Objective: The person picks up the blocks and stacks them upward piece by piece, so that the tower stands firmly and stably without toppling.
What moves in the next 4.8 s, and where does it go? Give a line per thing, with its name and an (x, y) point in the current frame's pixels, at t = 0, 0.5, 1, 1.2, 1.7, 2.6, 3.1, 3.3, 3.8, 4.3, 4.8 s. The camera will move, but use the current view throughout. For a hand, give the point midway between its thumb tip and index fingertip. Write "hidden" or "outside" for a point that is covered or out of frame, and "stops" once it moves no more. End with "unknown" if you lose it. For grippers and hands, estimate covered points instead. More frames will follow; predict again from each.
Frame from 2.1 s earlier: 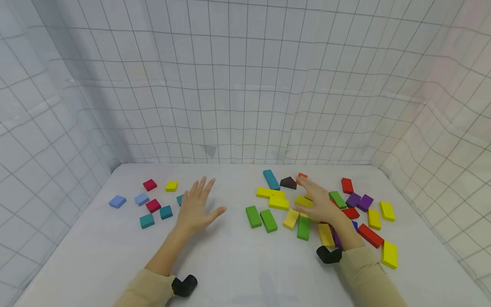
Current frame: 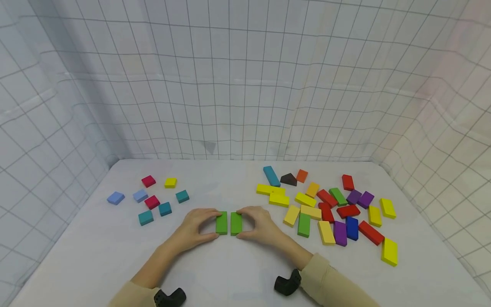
bright yellow rectangular block: (279, 200) (279, 200) (279, 200) (279, 200) (279, 200) (281, 203) (275, 208) (273, 210) (269, 211) (248, 222) (241, 224)
pale yellow rectangular block: (292, 216) (292, 216) (292, 216) (292, 216) (292, 216) (292, 215) (293, 215) (293, 215) (292, 215) (270, 221) (254, 223)
left hand: (212, 224) (207, 226) (206, 226) (210, 219) (253, 208) (270, 210) (270, 209) (268, 210) (263, 211) (244, 222) (235, 224)

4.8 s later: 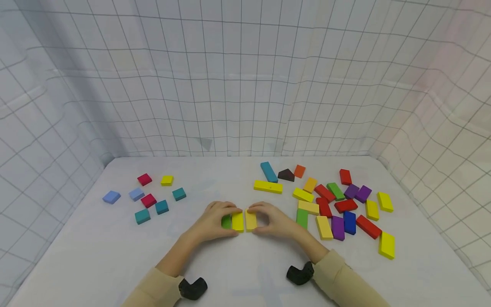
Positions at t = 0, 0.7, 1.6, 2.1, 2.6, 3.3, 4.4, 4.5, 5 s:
pale yellow rectangular block: (308, 207) (308, 207) (308, 207) (308, 206) (308, 206) (270, 196) (220, 204) stops
left hand: (232, 222) (228, 221) (217, 221) (207, 225) stops
right hand: (242, 221) (239, 221) (265, 206) (303, 208) (303, 208) (264, 196) (216, 203) stops

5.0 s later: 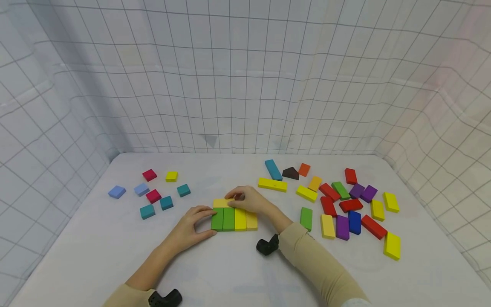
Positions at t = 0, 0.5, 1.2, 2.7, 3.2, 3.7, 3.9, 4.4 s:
green rectangular block: (306, 219) (306, 219) (305, 219) (249, 199) (245, 202) stops
right hand: (220, 201) (262, 202) (295, 214) (245, 199) (244, 200) (243, 201) (244, 199) (291, 189)

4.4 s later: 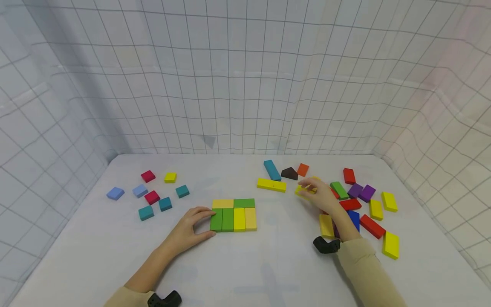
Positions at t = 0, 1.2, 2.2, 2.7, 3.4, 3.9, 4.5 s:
bright yellow rectangular block: (305, 192) (269, 206) (222, 237) stops
right hand: (290, 189) (264, 208) (218, 239) (218, 239) (284, 216) (313, 226) (310, 229)

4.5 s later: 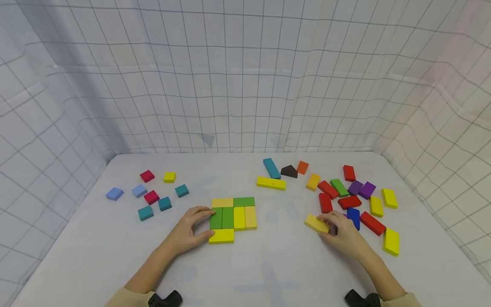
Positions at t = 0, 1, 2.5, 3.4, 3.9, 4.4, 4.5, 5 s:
pale yellow rectangular block: (317, 224) (246, 235) stops
light orange rectangular block: (313, 182) (313, 182) (313, 181) (262, 193) (224, 216) stops
right hand: (310, 227) (240, 237) (302, 181) (254, 194) (216, 215) (214, 217) (214, 217) (261, 196)

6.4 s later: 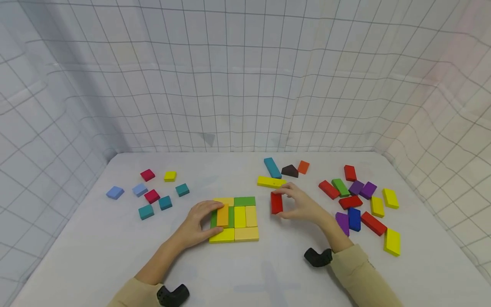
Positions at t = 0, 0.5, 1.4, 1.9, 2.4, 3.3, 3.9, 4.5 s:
red rectangular block: (276, 203) (248, 216) stops
long yellow block: (272, 182) (272, 182) (272, 182) (272, 182) (250, 194) (235, 205) stops
right hand: (268, 204) (238, 216) (259, 186) (274, 184) (254, 195) (239, 206) (240, 205) (265, 174)

